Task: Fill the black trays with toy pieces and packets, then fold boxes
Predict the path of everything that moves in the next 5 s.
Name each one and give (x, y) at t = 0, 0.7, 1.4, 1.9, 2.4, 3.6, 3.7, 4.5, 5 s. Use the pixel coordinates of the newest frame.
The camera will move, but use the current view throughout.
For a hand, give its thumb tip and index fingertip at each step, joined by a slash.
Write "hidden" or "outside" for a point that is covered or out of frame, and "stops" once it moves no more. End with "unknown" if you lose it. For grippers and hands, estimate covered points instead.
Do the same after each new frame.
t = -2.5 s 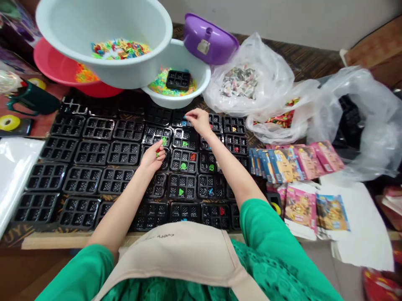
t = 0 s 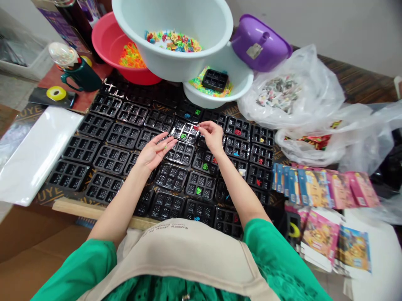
small handful of colorful toy pieces: (161, 148) (162, 163) hidden hidden hidden hidden hidden hidden hidden
handful of colorful toy pieces: hidden hidden hidden hidden hidden (160, 188) (159, 189) (149, 200) (150, 203)
yellow toy piece: hidden hidden hidden hidden hidden hidden hidden (156, 190) (156, 201)
left hand: (167, 143)/(168, 132) (164, 161)/(165, 151) (163, 131)/(165, 125) (176, 17)/(169, 27) unknown
right hand: (199, 126)/(198, 125) (169, 164)/(166, 159) (194, 141)/(194, 134) (230, 179)/(229, 172) (233, 181)/(231, 175) (163, 195)/(163, 192) (162, 195)/(161, 193) (153, 188)/(158, 186) (156, 200)/(159, 197)

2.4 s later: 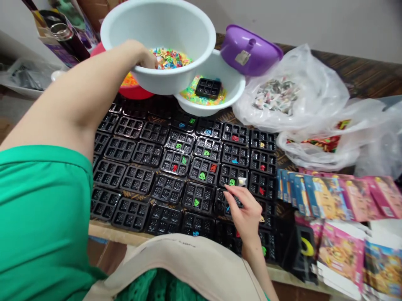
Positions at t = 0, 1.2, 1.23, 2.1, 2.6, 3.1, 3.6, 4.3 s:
handful of colorful toy pieces: hidden (152, 203) (152, 203) (141, 215) (142, 219) (134, 214) (135, 216) (127, 227)
yellow toy piece: hidden hidden hidden (146, 206) (146, 218) hidden hidden (161, 194)
yellow toy piece: hidden hidden hidden hidden hidden hidden (151, 210) (154, 228)
right hand: (227, 193)/(224, 187) (153, 210)/(153, 207) (152, 211)/(152, 208) (143, 204)/(150, 201) (146, 216)/(150, 212) (159, 194)/(158, 193) (148, 208)/(149, 204) (145, 229)/(144, 218)

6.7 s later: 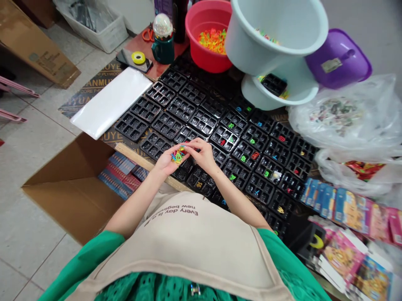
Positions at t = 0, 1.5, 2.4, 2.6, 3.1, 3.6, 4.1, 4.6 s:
handful of colorful toy pieces: (178, 155) (174, 150) (183, 148) (181, 145) (183, 139) (185, 131) (202, 120) (195, 117)
left hand: (180, 146)/(182, 143) (182, 138)/(178, 142) (192, 139)/(187, 141) (190, 134)/(186, 136) (185, 128)/(187, 130) (184, 121)/(192, 116) (203, 111)/(208, 108) (192, 105)/(197, 108)
right hand: (184, 147)/(181, 146) (187, 132)/(187, 124) (214, 109)/(212, 110) (207, 110)/(208, 107) (220, 103)/(216, 105) (192, 128)/(191, 118) (202, 118)/(205, 119) (234, 87)/(231, 89)

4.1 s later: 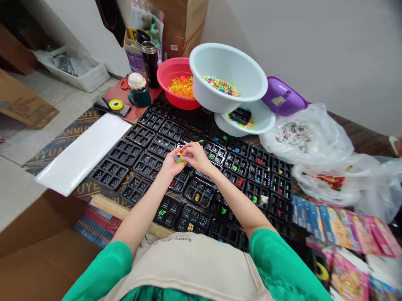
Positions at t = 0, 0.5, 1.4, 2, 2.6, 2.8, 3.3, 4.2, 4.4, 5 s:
handful of colorful toy pieces: (181, 157) (173, 156) (175, 155) (172, 156) (167, 150) (163, 148) (168, 150) (162, 150) (153, 148) (141, 178)
left hand: (180, 148)/(184, 147) (169, 144)/(174, 148) (173, 146)/(177, 145) (169, 142)/(175, 144) (163, 139)/(169, 143) (159, 142)/(165, 136) (164, 141)/(171, 135) (159, 137)/(162, 141) (149, 138)/(153, 141) (138, 165)/(143, 167)
right hand: (180, 158)/(183, 158) (205, 122)/(204, 124) (176, 147)/(175, 147) (171, 151)/(172, 150) (177, 118)/(178, 118) (167, 128)/(167, 124) (170, 142)/(171, 144) (159, 141)/(159, 141) (160, 136)/(160, 138) (144, 160)/(143, 164)

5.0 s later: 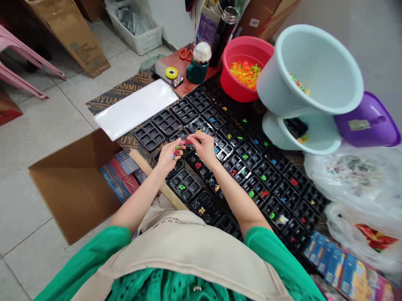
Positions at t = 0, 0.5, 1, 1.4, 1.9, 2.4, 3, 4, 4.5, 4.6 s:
handful of colorful toy pieces: (178, 151) (163, 156) (144, 156) (157, 159) (151, 161) (145, 156) (152, 150) (158, 146) (161, 141) (164, 140)
blue toy piece: hidden (160, 158) (144, 160) (147, 151) (152, 140) (146, 139) stops
left hand: (180, 138)/(183, 142) (162, 147)/(169, 138) (141, 147)/(147, 142) (156, 147)/(165, 145) (151, 149)/(155, 149) (146, 145)/(149, 144) (152, 140)/(156, 138) (159, 138)/(162, 133) (165, 128)/(168, 126) (169, 129)/(172, 126)
right hand: (187, 136)/(184, 140) (170, 150)/(170, 147) (162, 162)/(163, 163) (156, 165)/(152, 160) (152, 138)/(150, 140) (144, 150)/(144, 146) (153, 140)/(154, 142) (170, 122)/(167, 125) (176, 117)/(175, 113) (172, 126)/(171, 123)

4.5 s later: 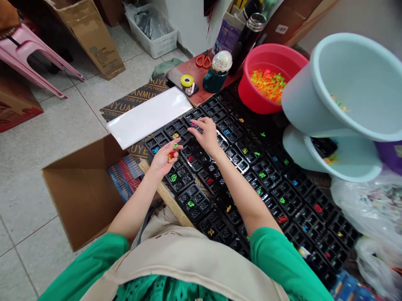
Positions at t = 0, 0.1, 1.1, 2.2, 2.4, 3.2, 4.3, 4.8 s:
handful of colorful toy pieces: (171, 155) (175, 154) (196, 132) (197, 137) (197, 136) hidden hidden hidden
left hand: (176, 141)/(180, 139) (181, 143)/(184, 140) (192, 120)/(200, 114) (198, 133)/(201, 117) (199, 131)/(201, 118) (189, 121)/(190, 114) outside unknown
right hand: (189, 129)/(188, 125) (184, 140)/(182, 136) (197, 125)/(197, 125) (223, 106)/(218, 106) (227, 98)/(224, 98) (214, 108)/(211, 111) outside outside

